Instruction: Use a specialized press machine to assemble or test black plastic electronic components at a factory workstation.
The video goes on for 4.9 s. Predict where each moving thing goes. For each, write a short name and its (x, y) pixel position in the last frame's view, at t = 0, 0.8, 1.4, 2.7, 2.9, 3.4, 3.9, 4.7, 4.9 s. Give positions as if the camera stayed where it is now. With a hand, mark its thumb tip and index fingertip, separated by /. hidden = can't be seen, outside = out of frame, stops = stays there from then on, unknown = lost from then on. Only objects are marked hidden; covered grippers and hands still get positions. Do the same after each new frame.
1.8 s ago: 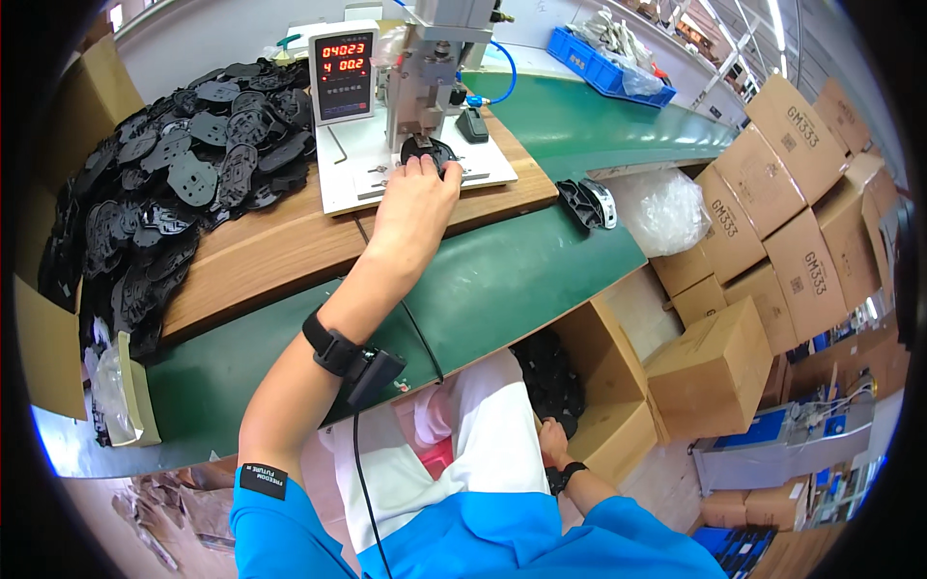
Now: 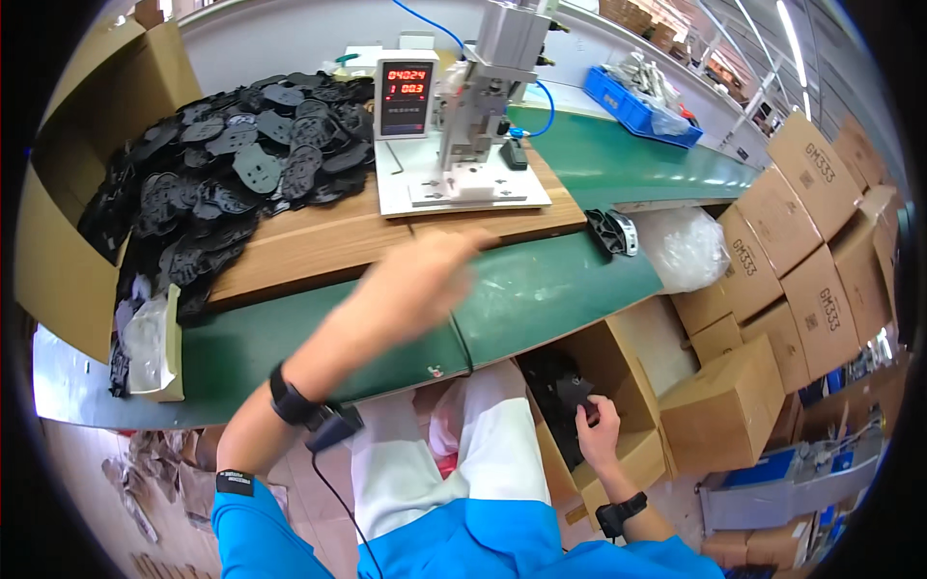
black oval plastic plate: hidden hidden (352, 142) (467, 182) stops
black oval plastic plate: hidden (296, 198) (301, 200) (299, 205) (302, 202) (305, 202) (308, 205) (338, 222) (341, 217)
left hand: (457, 290)/(482, 243) (303, 231)/(295, 208) (310, 228)/(303, 204) (293, 224)/(300, 195) (296, 228)/(306, 200) (299, 233)/(311, 207) (300, 237)/(311, 210) (323, 251)/(340, 223) (326, 250)/(343, 216)
right hand: (580, 407)/(586, 401) (366, 226)/(341, 196) (357, 130)/(363, 119) (494, 201)/(475, 188) (490, 198)/(472, 179) (495, 205)/(476, 184) stops

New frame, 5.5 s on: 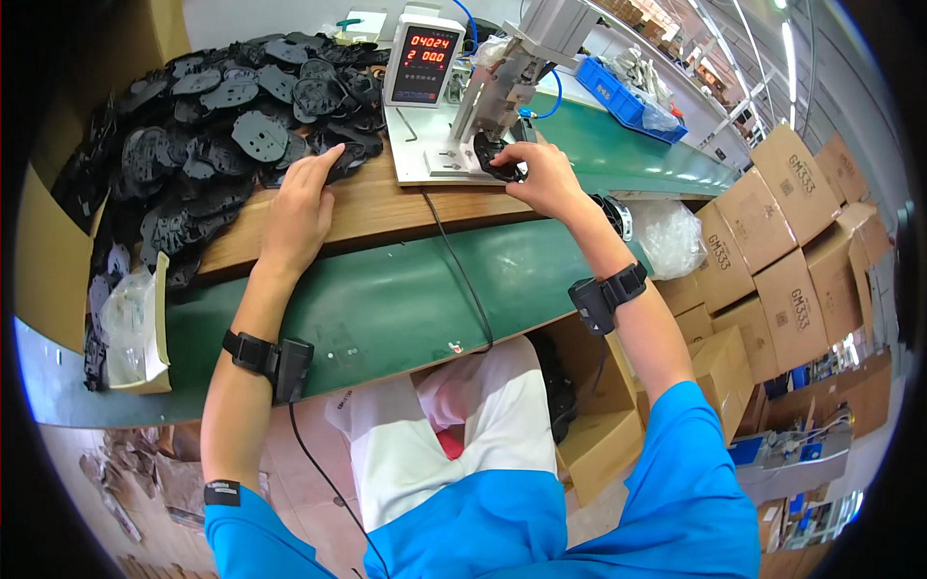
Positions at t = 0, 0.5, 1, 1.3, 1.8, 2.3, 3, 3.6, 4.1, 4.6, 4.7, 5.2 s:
black oval plastic plate: (497, 158) (498, 156) (498, 157) (498, 156) (588, 350) (550, 428) hidden hidden hidden hidden hidden hidden
black oval plastic plate: (342, 162) (340, 160) (342, 160) (332, 162) (344, 172) (494, 154) (491, 150) (496, 154) (507, 144) (496, 159) stops
black oval plastic plate: (259, 136) (259, 136) (259, 136) (259, 136) (259, 136) (259, 136) (259, 136) (259, 136) (259, 136) (259, 136) (267, 142) (283, 146)
left hand: (324, 192)/(342, 148) (323, 187)/(336, 147) (324, 185)/(337, 149) (324, 185)/(332, 149) (332, 189)/(350, 154) (472, 182)/(500, 167) (475, 180)/(500, 161) (484, 178)/(505, 159) (493, 180)/(525, 134) (297, 106)/(271, 81) (271, 124)/(241, 106) (280, 148)/(258, 108)
right hand: (516, 183)/(500, 164) (515, 182)/(500, 164) (516, 184)/(502, 163) (515, 179)/(501, 164) (593, 355)/(593, 340) (550, 431)/(551, 423) (541, 421)/(544, 418) (561, 371)/(568, 354) (509, 193)/(511, 163) (514, 187)/(503, 167) stops

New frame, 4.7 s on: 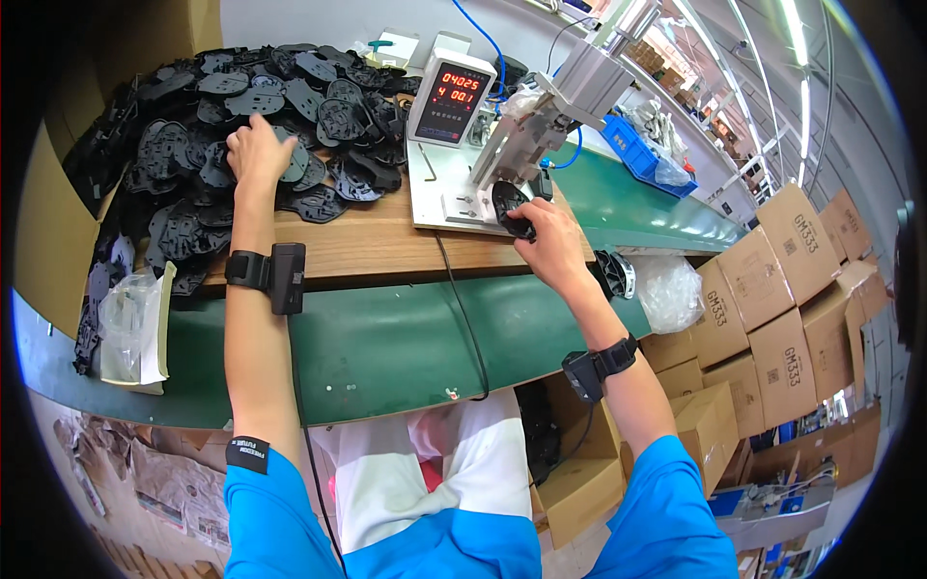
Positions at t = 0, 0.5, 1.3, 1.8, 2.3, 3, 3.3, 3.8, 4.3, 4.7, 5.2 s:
black oval plastic plate: (513, 208) (515, 210) (514, 207) (577, 404) (561, 466) hidden hidden hidden hidden hidden hidden
black oval plastic plate: (287, 159) (303, 165) (419, 91) (534, 215) (527, 206) (526, 206) (527, 206) (524, 209) (534, 215) (526, 209) (519, 212)
left hand: (293, 140)/(265, 116) (299, 165)/(282, 121) (403, 99)/(410, 65) (517, 237)/(534, 227) (499, 226)/(517, 212) (494, 223)/(507, 211) (498, 224)/(511, 210) (492, 223)/(510, 210) (503, 224)/(521, 207) (502, 223)/(514, 209) (397, 219)/(403, 171)
right hand: (526, 239)/(518, 218) (522, 240)/(518, 216) (525, 229)/(519, 210) (582, 412)/(585, 401) (559, 468)/(560, 459) (528, 471)/(530, 463) (526, 472)/(526, 467) (541, 452)/(541, 443) (578, 387)/(580, 376) (523, 244)/(528, 215) (519, 230)/(513, 207)

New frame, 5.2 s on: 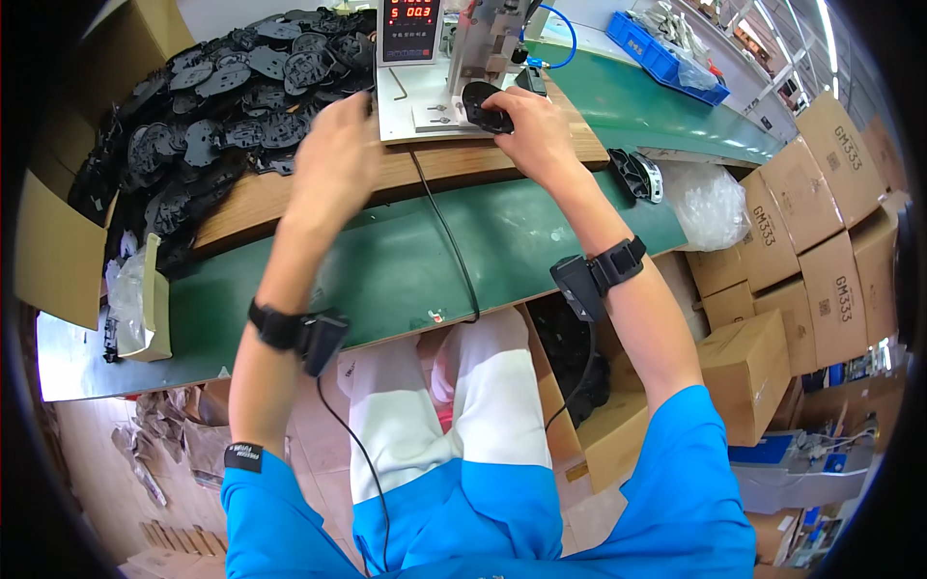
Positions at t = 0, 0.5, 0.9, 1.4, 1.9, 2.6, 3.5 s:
black oval plastic plate: (487, 107) (479, 105) (480, 99) (549, 364) (578, 395) hidden hidden
black oval plastic plate: hidden (337, 199) (344, 180) (472, 99) (481, 100) stops
left hand: (361, 143)/(358, 96) (341, 233)/(345, 186) (327, 200)/(342, 156) (450, 123)/(483, 104) (469, 126)/(494, 107) (475, 128)/(495, 109) (478, 125)/(493, 110)
right hand: (504, 131)/(491, 108) (494, 130)/(482, 108) (491, 118)/(480, 97) (553, 386)/(556, 374) (577, 397)/(580, 384) (540, 362)/(540, 340) (405, 292)/(402, 302)

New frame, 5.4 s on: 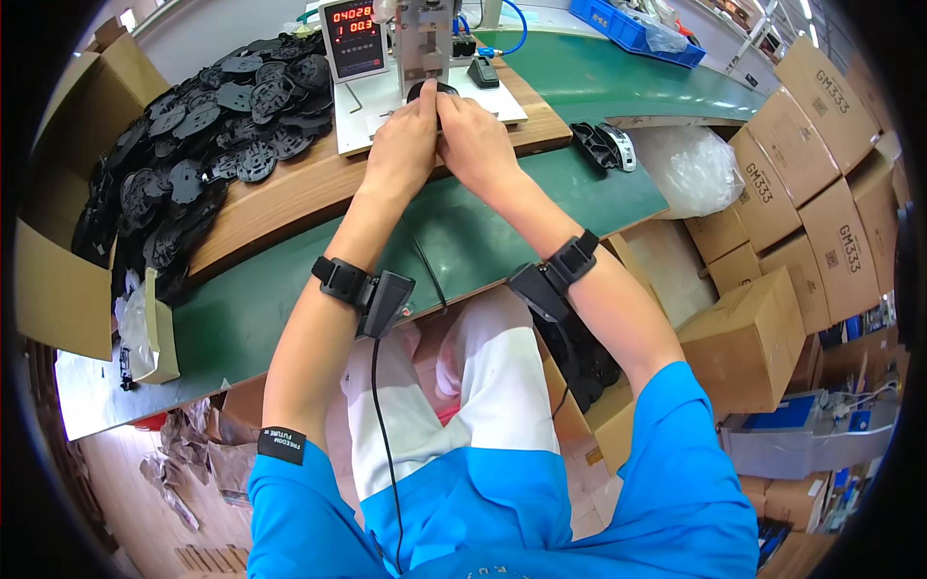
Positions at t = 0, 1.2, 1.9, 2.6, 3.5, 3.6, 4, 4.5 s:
black oval plastic plate: (433, 97) (595, 293) (583, 314) (530, 87) (503, 65) (505, 66) (499, 53) (501, 55)
left hand: (427, 131)/(429, 82) (286, 192)/(273, 174) (264, 200)/(263, 182) (276, 200)/(275, 183) (280, 206)/(280, 183) stops
right hand: (444, 132)/(439, 107) (597, 305)/(594, 283) (593, 346)/(583, 327) (547, 83)/(549, 89) (515, 61)/(500, 34) (510, 55)/(508, 28) (479, 71)/(508, 32) (484, 71)/(505, 32)

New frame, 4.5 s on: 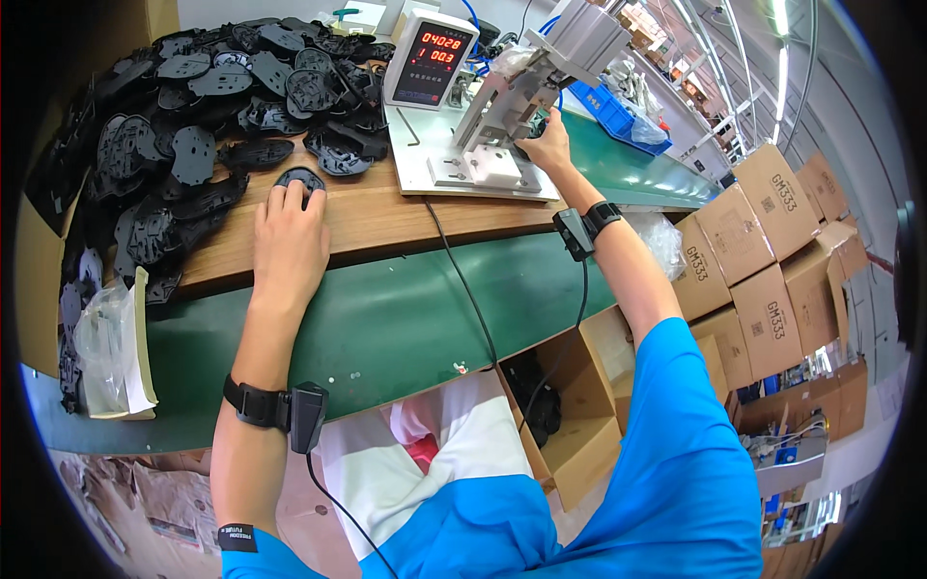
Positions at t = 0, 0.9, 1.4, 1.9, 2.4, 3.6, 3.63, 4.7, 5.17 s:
black oval plastic plate: (536, 127) (537, 128) (536, 128) (538, 130) (538, 130) (574, 402) (569, 413) hidden hidden
black oval plastic plate: (300, 188) (301, 188) (299, 188) (301, 188) hidden (309, 174) (300, 176) (312, 201) (310, 213)
right hand: (517, 137)/(545, 107) (518, 139)/(541, 110) (516, 140)/(542, 111) (517, 140)/(544, 111) (516, 141)/(543, 111) (566, 420)/(582, 400) (561, 430)/(575, 411) (358, 335)/(338, 274) (309, 263)/(309, 247)

